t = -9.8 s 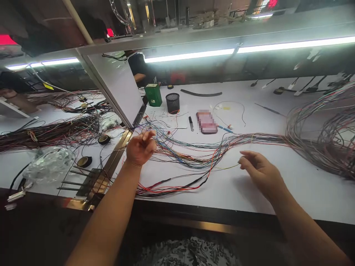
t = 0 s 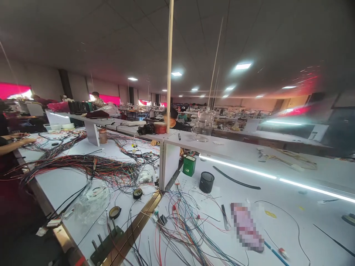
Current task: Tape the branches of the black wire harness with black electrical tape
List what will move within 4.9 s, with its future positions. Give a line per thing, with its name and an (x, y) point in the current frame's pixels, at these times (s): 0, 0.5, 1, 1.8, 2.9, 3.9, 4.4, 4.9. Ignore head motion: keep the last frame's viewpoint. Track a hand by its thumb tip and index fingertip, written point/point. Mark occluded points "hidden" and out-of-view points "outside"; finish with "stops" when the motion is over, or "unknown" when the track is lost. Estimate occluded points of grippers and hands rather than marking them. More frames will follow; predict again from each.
multicolored wire harness: (191, 236) (191, 236) outside outside outside outside outside outside
left hand: (161, 191)/(167, 188) (165, 192)/(168, 191) outside outside outside outside outside outside

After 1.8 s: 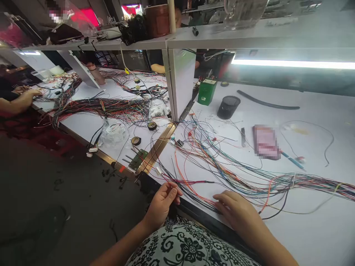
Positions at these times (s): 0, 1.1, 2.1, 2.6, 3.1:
multicolored wire harness: (255, 192) (253, 184) (267, 194) (264, 196) (257, 191)
left hand: (175, 189)/(176, 189) (197, 209)/(200, 216) (193, 177)/(195, 176) (196, 186)/(198, 186) (184, 178)/(186, 177)
right hand: (221, 202)/(215, 200) (227, 180)/(224, 178) (220, 198)/(216, 198) (209, 199)/(203, 187) (202, 189)/(197, 185)

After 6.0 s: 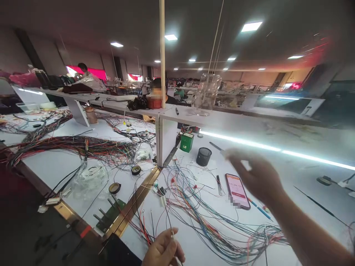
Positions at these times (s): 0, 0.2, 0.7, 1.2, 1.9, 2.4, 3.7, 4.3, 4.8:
multicolored wire harness: (239, 240) (249, 239) (242, 245) (243, 245) (242, 245) (242, 246) (239, 251) (240, 250) (249, 243)
white plastic connector housing: hidden (206, 201) (189, 243) (191, 240) (191, 240) (194, 238) (184, 245) (175, 211) (174, 212)
left hand: (176, 237)/(178, 231) (183, 235)/(184, 229) (188, 244)/(193, 229) (190, 247)/(192, 232) (192, 246)/(193, 261) (193, 246)/(193, 262) (189, 253)/(193, 264) (176, 256)/(179, 250) outside
right hand: (226, 159)/(223, 156) (208, 206)/(206, 206) (192, 238)/(193, 232) (194, 241)/(194, 231) (194, 239)/(194, 232) (191, 237)/(193, 224) (189, 238)/(188, 244) (196, 222)/(190, 215) (209, 235)/(204, 223)

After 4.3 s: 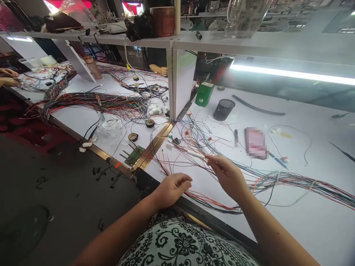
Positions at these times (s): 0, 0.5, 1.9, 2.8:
multicolored wire harness: (255, 185) (263, 181) (268, 178) (261, 184)
left hand: (190, 184)/(192, 181) (195, 193)/(195, 197) (227, 195)/(224, 195) (190, 170)/(187, 171)
right hand: (210, 163)/(204, 158) (221, 173)/(217, 165) (239, 199)/(234, 198) (242, 203)/(239, 202)

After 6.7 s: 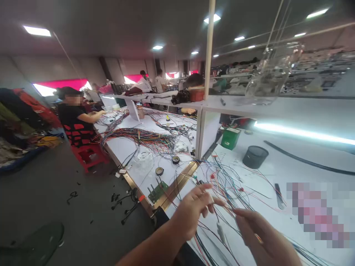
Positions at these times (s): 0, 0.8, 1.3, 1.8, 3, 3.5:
multicolored wire harness: (244, 222) outside outside outside outside outside
small white wire connector: (218, 201) (208, 197) (216, 201) (219, 206) (207, 184) (237, 220)
left hand: (211, 194)/(214, 191) (208, 194)/(212, 194) (213, 197)/(218, 196) (218, 207)/(223, 199) (208, 195)/(215, 194) (242, 231)/(250, 243)
right hand: (235, 223)/(234, 219) (226, 223)/(225, 230) (227, 222)/(224, 225) (230, 219)/(234, 239) (215, 227)/(210, 230) (251, 234)/(241, 220)

